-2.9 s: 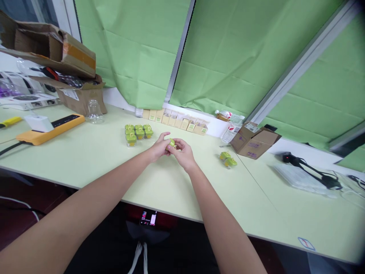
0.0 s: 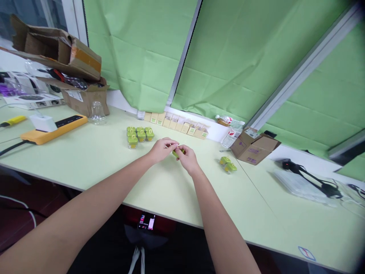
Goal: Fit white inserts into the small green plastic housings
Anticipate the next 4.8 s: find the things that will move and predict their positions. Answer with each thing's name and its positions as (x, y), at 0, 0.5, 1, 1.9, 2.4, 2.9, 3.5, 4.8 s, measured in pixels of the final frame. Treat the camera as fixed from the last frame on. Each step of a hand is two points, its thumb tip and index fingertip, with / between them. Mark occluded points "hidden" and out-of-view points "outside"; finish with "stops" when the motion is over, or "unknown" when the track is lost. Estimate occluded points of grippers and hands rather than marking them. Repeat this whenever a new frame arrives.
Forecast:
left hand: (177, 145)/(180, 145) (180, 157)/(180, 148) (178, 154)/(179, 147) (174, 153)/(174, 145) (176, 156)/(182, 150) (175, 156)/(181, 151) stops
right hand: (175, 147)/(176, 151) (178, 147)/(178, 151) (189, 145)/(189, 149) (184, 146)/(184, 146) (178, 150)/(178, 149) (177, 152)/(175, 152) (177, 154)/(173, 155) (176, 152)/(171, 153)

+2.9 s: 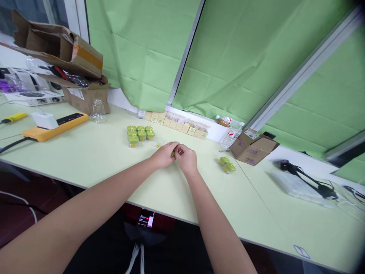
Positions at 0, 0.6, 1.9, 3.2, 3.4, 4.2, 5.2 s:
green plastic housing: (173, 153) (173, 153) (172, 152) (179, 147) (179, 147) (181, 147) (170, 144)
left hand: (175, 155)/(181, 150) (173, 156)/(181, 152) (173, 154)/(181, 150) (177, 152)/(182, 140) (175, 148)/(178, 143) (174, 152)/(178, 144) (177, 148)/(174, 141)
right hand: (178, 152)/(175, 151) (177, 153)/(173, 154) (176, 151)/(171, 152) (177, 146)/(178, 147) (178, 146)/(179, 146) (179, 147)/(180, 146) (184, 149)/(184, 147)

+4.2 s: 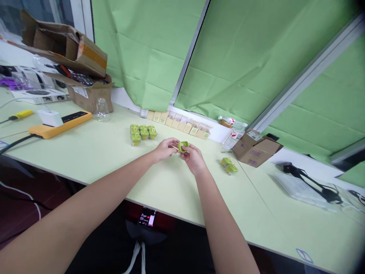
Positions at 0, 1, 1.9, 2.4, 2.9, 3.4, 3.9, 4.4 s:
green plastic housing: (183, 147) (172, 143) (176, 147) stops
white insert: hidden (185, 157) (190, 151) (187, 147) (184, 146) stops
right hand: (182, 147)/(182, 146) (186, 149)/(186, 147) (187, 152)/(190, 144) (186, 144)/(190, 144) (186, 143)/(189, 143) stops

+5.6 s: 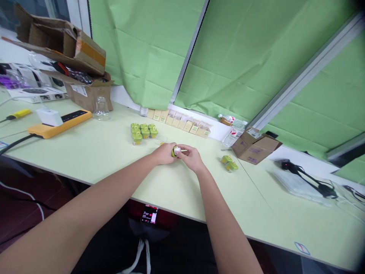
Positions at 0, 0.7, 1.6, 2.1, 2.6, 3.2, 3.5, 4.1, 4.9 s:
right hand: (176, 152)/(175, 147) (176, 152)/(174, 146) (174, 154)/(175, 150) (182, 146)/(185, 147) (183, 148)/(184, 146) (183, 149)/(184, 143) (188, 146)/(190, 143) (186, 148)/(187, 145) (190, 147)/(189, 147)

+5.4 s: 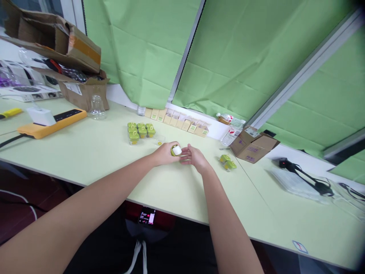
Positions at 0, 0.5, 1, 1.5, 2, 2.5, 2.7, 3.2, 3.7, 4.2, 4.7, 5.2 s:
green plastic housing: (174, 151) (178, 150) (186, 147) (186, 148) (190, 145) (192, 144) (192, 144) (185, 146) (177, 150) (176, 152) (177, 152) (203, 159)
white insert: (177, 150) (180, 149) (181, 148) (181, 148) (186, 145) (188, 145) (189, 145) hidden hidden hidden hidden hidden
small clear plastic cup: (159, 142) (159, 142) (159, 142) (159, 142) (166, 146) (173, 149) (172, 146) (175, 152) (175, 155) (174, 155) (177, 157) hidden
left hand: (181, 158)/(180, 152) (187, 156)/(188, 140) (184, 148)/(186, 142) (185, 149)/(184, 143) (176, 144)/(176, 136) (174, 153)/(181, 144) (174, 151)/(179, 138) (178, 160)/(180, 145) (179, 160)/(177, 154) (179, 158)/(180, 153) (180, 154)/(184, 152) (177, 152)/(177, 152)
right hand: (187, 144)/(183, 150) (181, 148)/(174, 149) (187, 144)/(188, 147) (186, 144)/(187, 147) (191, 143)/(193, 145) (195, 142)/(196, 145) (195, 141)/(197, 145) (188, 142)/(188, 145) (181, 147)/(180, 149) (179, 148)/(178, 150) (179, 149)/(177, 150) (207, 155)/(204, 154)

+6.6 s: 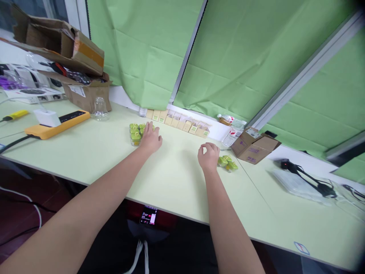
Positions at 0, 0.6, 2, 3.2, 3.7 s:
left hand: (160, 138)/(159, 132) (159, 137)/(159, 135) (181, 157)/(183, 144) (178, 154)/(187, 148) (178, 156)/(190, 150)
right hand: (203, 148)/(201, 147) (202, 149)/(199, 147) (183, 146)/(182, 146) (181, 151)/(180, 147) (179, 153)/(179, 152)

